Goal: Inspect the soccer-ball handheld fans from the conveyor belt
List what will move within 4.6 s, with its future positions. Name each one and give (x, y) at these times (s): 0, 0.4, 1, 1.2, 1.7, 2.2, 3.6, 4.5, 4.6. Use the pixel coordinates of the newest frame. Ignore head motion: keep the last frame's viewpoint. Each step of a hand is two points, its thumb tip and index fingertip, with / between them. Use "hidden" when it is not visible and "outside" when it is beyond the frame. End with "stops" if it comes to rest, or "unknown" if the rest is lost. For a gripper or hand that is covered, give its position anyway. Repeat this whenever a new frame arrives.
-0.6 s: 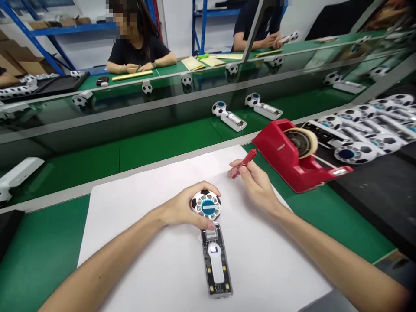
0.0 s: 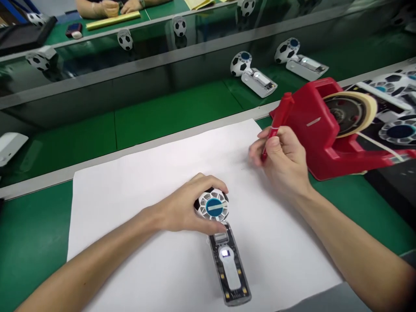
soccer-ball handheld fan: (223, 245) (225, 249) (230, 252) (229, 251) (229, 252) (229, 252) (227, 253) (226, 257) (226, 257)
red pen: (276, 126) (327, 186) (285, 231) (280, 235) (285, 244) (284, 244) (282, 251) (281, 187) (250, 216)
red pen cap: (264, 156) (246, 157) (246, 157) (246, 157) (246, 157) (246, 157) (246, 157) (239, 161) (210, 177)
left hand: (226, 234)/(227, 196) (228, 236)/(229, 198) (230, 235)/(228, 200) (229, 235)/(228, 200) (229, 234)/(228, 202) (230, 235)/(228, 202) (230, 239)/(226, 203) (221, 194)/(227, 190) (207, 175)/(220, 187)
right hand: (269, 136)/(259, 139) (290, 162)/(311, 170) (227, 213)/(249, 225) (225, 211)/(249, 228) (225, 213)/(248, 230) (225, 213)/(250, 231) (224, 214)/(247, 233) (237, 164)/(244, 156) (214, 178)/(218, 170)

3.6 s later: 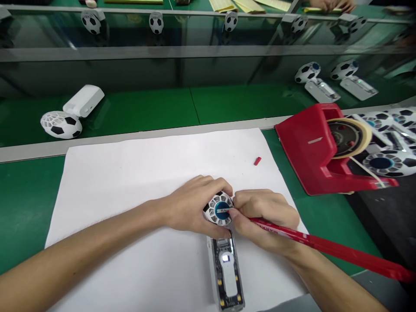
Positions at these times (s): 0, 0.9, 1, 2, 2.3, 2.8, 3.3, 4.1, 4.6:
soccer-ball handheld fan: (224, 250) (223, 254) (223, 254) (223, 254) (223, 254) (223, 254) (223, 254) (223, 260) (234, 254)
strip of masking tape: (223, 210) (223, 210) (223, 210) (223, 210) (223, 210) (223, 210) (223, 210) (217, 207) (209, 192)
red pen: (325, 246) (286, 185) (265, 194) (265, 162) (254, 161) (266, 158) (368, 89) stops
red pen cap: (257, 161) (251, 163) (226, 173) (215, 171) (211, 169) (223, 169) hidden hidden hidden
left hand: (229, 237)/(229, 202) (233, 192)/(234, 189) (222, 171)/(227, 185) (219, 167)/(212, 175) (216, 166)/(208, 175) (225, 168)/(222, 168) (228, 184)/(230, 179) (236, 188)/(238, 206) (202, 153)/(221, 177)
right hand: (230, 211)/(254, 232) (248, 166)/(257, 159) (227, 175)/(237, 167) (225, 148)/(240, 167) (211, 151)/(230, 169) (244, 140)/(262, 160) (370, 92)/(392, 94) (230, 283)/(231, 267) (256, 305)/(250, 267)

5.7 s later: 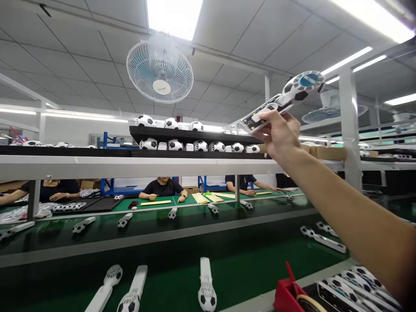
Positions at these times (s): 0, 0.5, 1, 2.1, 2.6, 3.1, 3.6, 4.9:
soccer-ball handheld fan: (283, 101) (241, 114) hidden hidden hidden hidden hidden hidden
soccer-ball handheld fan: (206, 286) (206, 286) (206, 286) (222, 261) (219, 233) (217, 224) (209, 231) (199, 234)
soccer-ball handheld fan: (133, 292) (133, 292) (133, 292) (177, 264) (169, 309) (184, 234) (172, 232) (191, 227)
right hand: (259, 114)/(265, 112) (238, 121)/(242, 119) (245, 145)/(239, 140) (210, 249)/(212, 244) (218, 230)/(222, 226) (215, 233)/(207, 231) (209, 247)/(202, 235) (200, 255)/(196, 229)

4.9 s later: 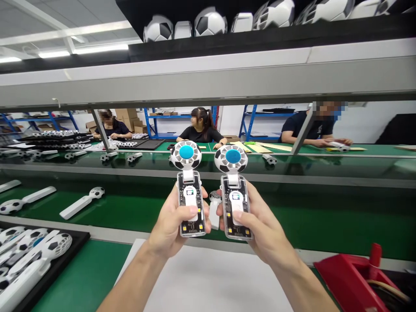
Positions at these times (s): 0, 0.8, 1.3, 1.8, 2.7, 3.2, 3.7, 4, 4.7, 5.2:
soccer-ball handheld fan: (235, 192) (236, 214) (229, 209) (226, 206) (321, 231) stops
soccer-ball handheld fan: (189, 189) (186, 199) (165, 197) (155, 192) (176, 206) (266, 215) stops
soccer-ball handheld fan: (215, 210) (215, 210) (215, 210) (238, 212) (255, 213) (260, 198) (244, 182) (239, 182) (242, 188) (236, 191)
soccer-ball handheld fan: (83, 203) (83, 203) (83, 203) (83, 203) (83, 203) (105, 216) (133, 200) (167, 181) (192, 192) (193, 189)
left hand: (201, 206)/(202, 194) (191, 185)/(197, 194) (183, 183)/(177, 187) (176, 185)/(168, 187) (183, 205)/(179, 200) (131, 200)/(125, 195) unknown
right hand: (232, 207)/(230, 177) (234, 196)/(228, 195) unknown

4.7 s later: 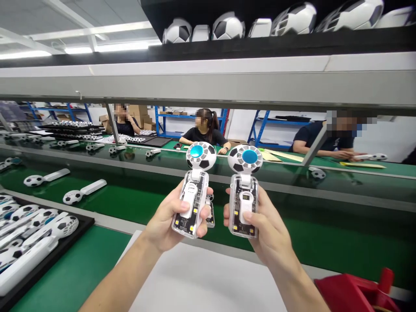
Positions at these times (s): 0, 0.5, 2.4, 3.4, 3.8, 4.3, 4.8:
soccer-ball handheld fan: (244, 191) (239, 193) (265, 210) (231, 208) (225, 212) (221, 211) (229, 213)
soccer-ball handheld fan: (194, 190) (195, 187) (193, 202) (182, 198) (180, 207) (171, 205) (188, 224)
soccer-ball handheld fan: (84, 192) (84, 192) (84, 192) (84, 192) (84, 192) (84, 192) (128, 207)
left hand: (198, 206)/(204, 185) (205, 209)/(198, 176) (203, 194)/(199, 191) (182, 192)/(175, 185) (184, 199)/(179, 198) (179, 202)/(173, 198) (140, 208)/(134, 201)
right hand: (240, 207)/(240, 180) (236, 210)/(237, 180) (247, 197)/(251, 192) (219, 212)/(221, 201) (215, 204)/(216, 204) (221, 216)/(225, 214) (235, 206)/(237, 202)

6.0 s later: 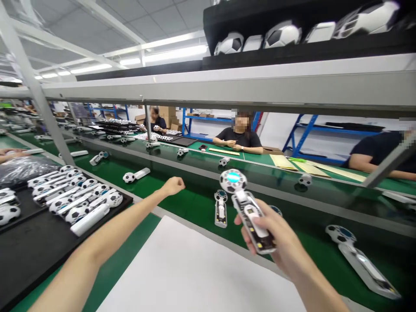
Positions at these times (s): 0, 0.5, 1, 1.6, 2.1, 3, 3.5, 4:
soccer-ball handheld fan: (247, 211) (298, 206) (305, 212) (311, 206) (324, 207) (311, 194) (291, 196) (283, 197)
soccer-ball handheld fan: (136, 175) (138, 179) (162, 177) (196, 186) (206, 186) (300, 184) (268, 177) (266, 178)
left hand: (187, 181)/(184, 183) (140, 182)/(136, 178) (164, 177)/(164, 167) (202, 180)/(200, 174) unknown
right hand: (248, 215)/(241, 201) (297, 215)/(286, 197) (301, 213)/(291, 193) (309, 218)/(298, 190) (324, 223)/(307, 190) (299, 212)/(301, 179) (283, 214)/(284, 182) (277, 215)/(278, 182)

